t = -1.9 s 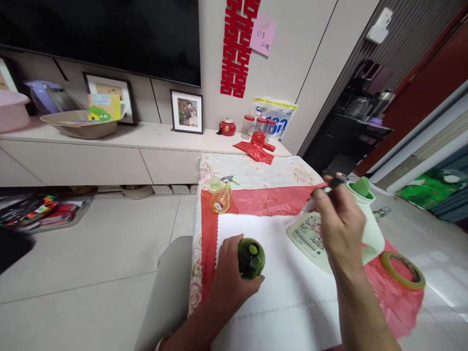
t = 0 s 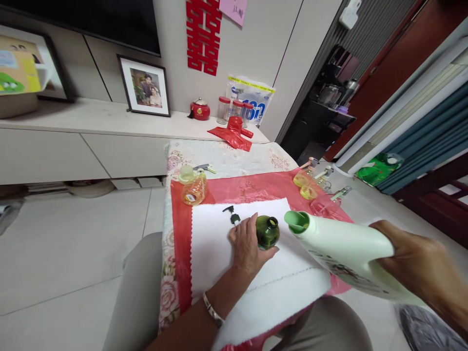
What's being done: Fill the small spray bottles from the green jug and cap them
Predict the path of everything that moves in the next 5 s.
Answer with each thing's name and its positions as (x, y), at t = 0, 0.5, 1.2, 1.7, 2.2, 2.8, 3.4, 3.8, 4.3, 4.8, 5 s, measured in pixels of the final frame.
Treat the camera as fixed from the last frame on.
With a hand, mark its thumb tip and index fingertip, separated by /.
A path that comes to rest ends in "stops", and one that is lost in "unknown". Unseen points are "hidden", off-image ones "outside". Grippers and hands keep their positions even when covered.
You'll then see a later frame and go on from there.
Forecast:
right hand: (378, 254)/(365, 235) (373, 248)/(360, 236) (377, 244)/(368, 235) stops

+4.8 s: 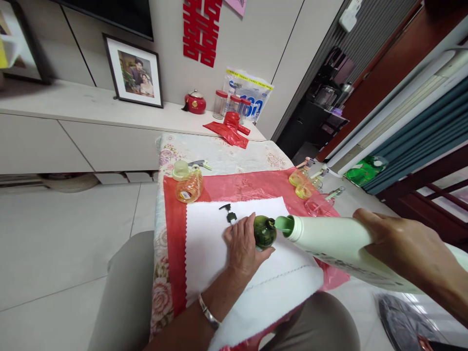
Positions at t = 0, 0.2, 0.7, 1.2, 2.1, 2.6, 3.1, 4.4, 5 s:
pale green detergent jug: (345, 250) (345, 250) (346, 250) (346, 249) (346, 241) (300, 194) (294, 195) (305, 193) (305, 193)
round dark green bottle: (264, 231) (264, 231) (264, 231) (264, 232) (266, 229) (254, 221) (217, 215) (243, 230) (249, 230)
black pump head: (230, 214) (230, 214) (230, 214) (230, 214) (230, 214) (230, 214) (230, 214) (260, 197) (263, 214)
left hand: (270, 246)/(255, 214) (270, 246)/(255, 214) (270, 246)/(255, 214) (270, 247)/(255, 215) (270, 245)/(257, 212) (263, 240)/(247, 202) (226, 231)/(208, 199) (248, 247)/(236, 211) (253, 245)/(243, 212)
right hand: (374, 242)/(364, 234) (373, 243)/(364, 235) (374, 243)/(365, 235) (373, 243)/(363, 233) (372, 229)/(364, 220) (319, 193)/(323, 192) (311, 211)/(319, 201) (257, 207)/(258, 194) (260, 219)/(258, 204)

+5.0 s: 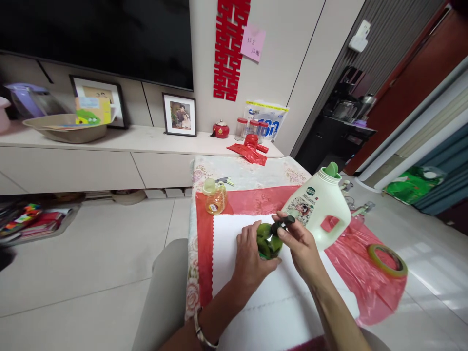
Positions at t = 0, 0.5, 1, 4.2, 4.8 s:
pale green detergent jug: (319, 207) (319, 207) (319, 207) (317, 212) (370, 279)
round dark green bottle: (268, 241) (273, 241) (279, 240) (380, 254) hidden
black pump head: (281, 225) (285, 222) (293, 222) (390, 235) hidden
translucent yellow spray bottle: (216, 201) (216, 201) (216, 201) (264, 238) (265, 238)
left hand: (273, 257)/(262, 224) (281, 259)/(267, 225) (288, 261)/(273, 224) (268, 252)/(259, 224) (266, 254)/(259, 222)
right hand: (277, 229)/(276, 216) (281, 229)/(288, 208) (289, 233)/(309, 204) (335, 216)/(340, 210) (399, 267)/(379, 243)

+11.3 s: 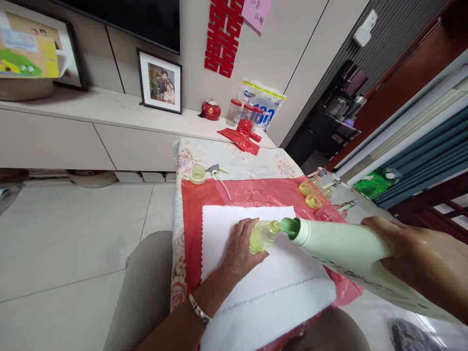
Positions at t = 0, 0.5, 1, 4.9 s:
pale green detergent jug: (355, 259) (355, 259) (355, 259) (302, 190)
translucent yellow spray bottle: (263, 236) (263, 235) (263, 236) (247, 229)
left hand: (263, 252)/(260, 220) (261, 252)/(259, 219) (262, 252)/(259, 220) (248, 245)/(234, 216)

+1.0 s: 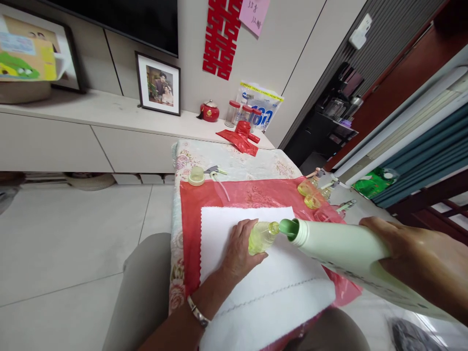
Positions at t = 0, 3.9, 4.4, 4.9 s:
pale green detergent jug: (353, 259) (300, 190) stops
translucent yellow spray bottle: (262, 237) (246, 230) stops
gray trigger spray head: (212, 171) (212, 171) (218, 163) (314, 169)
left hand: (261, 253)/(258, 221) (247, 247)/(233, 217) unknown
right hand: (384, 258)/(367, 241) (221, 176)/(224, 176) (213, 164)/(216, 165) (313, 180)/(309, 182)

